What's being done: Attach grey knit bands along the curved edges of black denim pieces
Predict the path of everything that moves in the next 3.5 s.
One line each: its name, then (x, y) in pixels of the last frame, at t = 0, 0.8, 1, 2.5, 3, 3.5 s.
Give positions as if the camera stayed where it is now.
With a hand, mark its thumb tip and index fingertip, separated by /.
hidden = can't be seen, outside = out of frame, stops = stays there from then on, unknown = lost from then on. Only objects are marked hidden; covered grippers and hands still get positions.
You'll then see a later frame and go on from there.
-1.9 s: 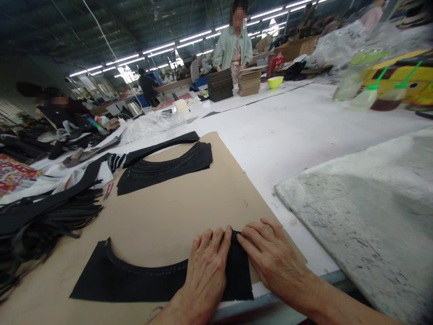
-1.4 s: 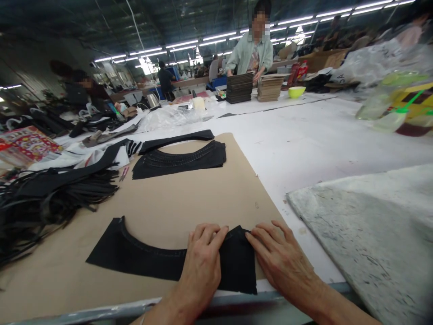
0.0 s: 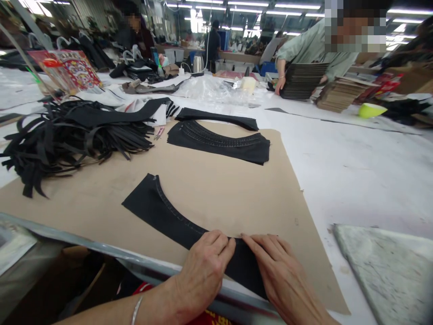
curved black denim piece: (189, 235) (188, 234) (200, 245) (177, 226) (178, 221) (207, 177)
left hand: (224, 255)/(238, 243) (218, 252)/(233, 245) (193, 230)/(209, 225) (163, 204)/(167, 189) (149, 189)/(146, 181) (164, 150)/(161, 141)

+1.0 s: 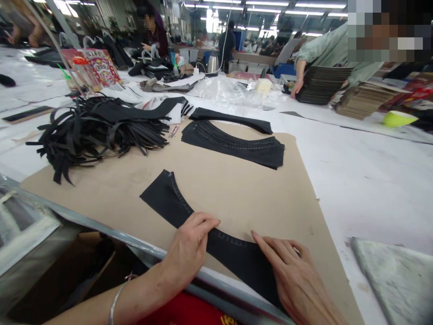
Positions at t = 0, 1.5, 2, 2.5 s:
curved black denim piece: (213, 244) (190, 224) (190, 219) (221, 177)
left hand: (208, 229)/(223, 225) (178, 201)/(182, 186) (164, 185)/(161, 177) (181, 149)/(177, 139)

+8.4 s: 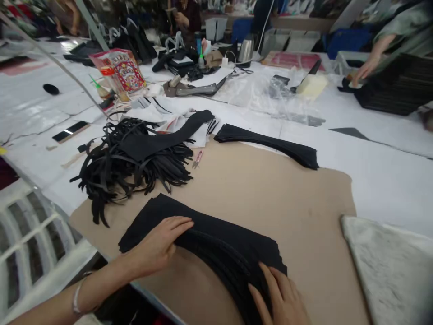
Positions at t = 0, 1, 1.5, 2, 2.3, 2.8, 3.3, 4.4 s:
curved black denim piece: (213, 230) (225, 225) (238, 201) (249, 180) (252, 184) (251, 182) (255, 181) (255, 181)
fanned stack of black denim pieces: (213, 250) (222, 229) stops
curved black denim piece: hidden hidden hidden hidden hidden hidden (229, 220) (220, 218)
left hand: (171, 241)/(195, 225) (221, 225)/(226, 225) unknown

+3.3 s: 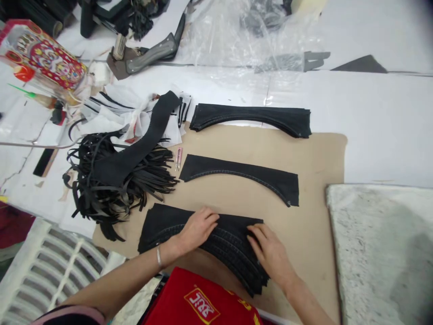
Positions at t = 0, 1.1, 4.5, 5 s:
curved black denim piece: (216, 222) (207, 224) (234, 173) (236, 171)
left hand: (213, 219)/(218, 213) (181, 225)/(193, 212) (186, 173)/(182, 169) (190, 171)/(188, 171)
right hand: (255, 233)/(251, 225) (250, 241)/(246, 243) (300, 192)/(300, 185) (298, 189)/(302, 182)

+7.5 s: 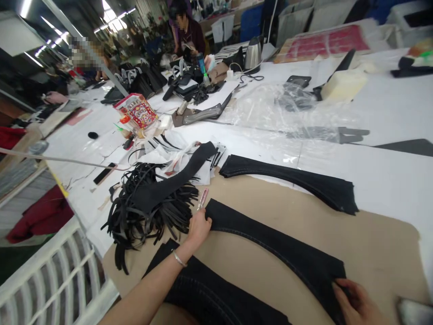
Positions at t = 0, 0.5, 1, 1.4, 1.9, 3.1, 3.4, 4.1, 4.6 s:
curved black denim piece: (271, 240) (265, 234) (272, 241) (262, 239) stops
curved black denim piece: hidden hidden hidden hidden hidden (217, 295) (213, 290) (201, 311) outside
left hand: (206, 218)/(206, 215) (237, 233)/(250, 224) (256, 246)/(264, 237) (257, 247)/(262, 234) (202, 203)/(208, 197) (165, 308)/(177, 288) (165, 310)/(177, 287) (171, 282)/(182, 287) (171, 314)/(175, 293)
right hand: (333, 281)/(335, 283) (341, 285)/(341, 282) (340, 287)/(332, 273) (285, 267)/(283, 247) (284, 269)/(282, 247) (189, 284)/(184, 284) (182, 281)/(177, 281) (233, 298)/(238, 278) outside

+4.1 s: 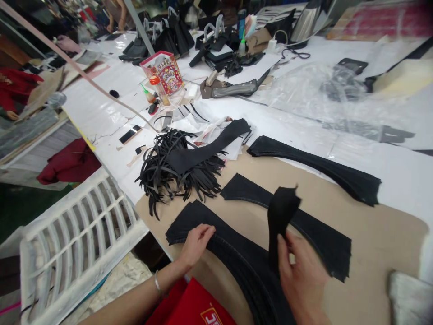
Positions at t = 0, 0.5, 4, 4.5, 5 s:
curved black denim piece: (244, 248) (236, 262) (283, 212) (286, 211) (285, 216)
left hand: (214, 227)/(218, 234) (210, 249)/(209, 237) unknown
right hand: (279, 242)/(280, 231) (236, 277)/(237, 263) (357, 262)/(352, 268) (360, 266)/(356, 271) (350, 263)/(348, 267)

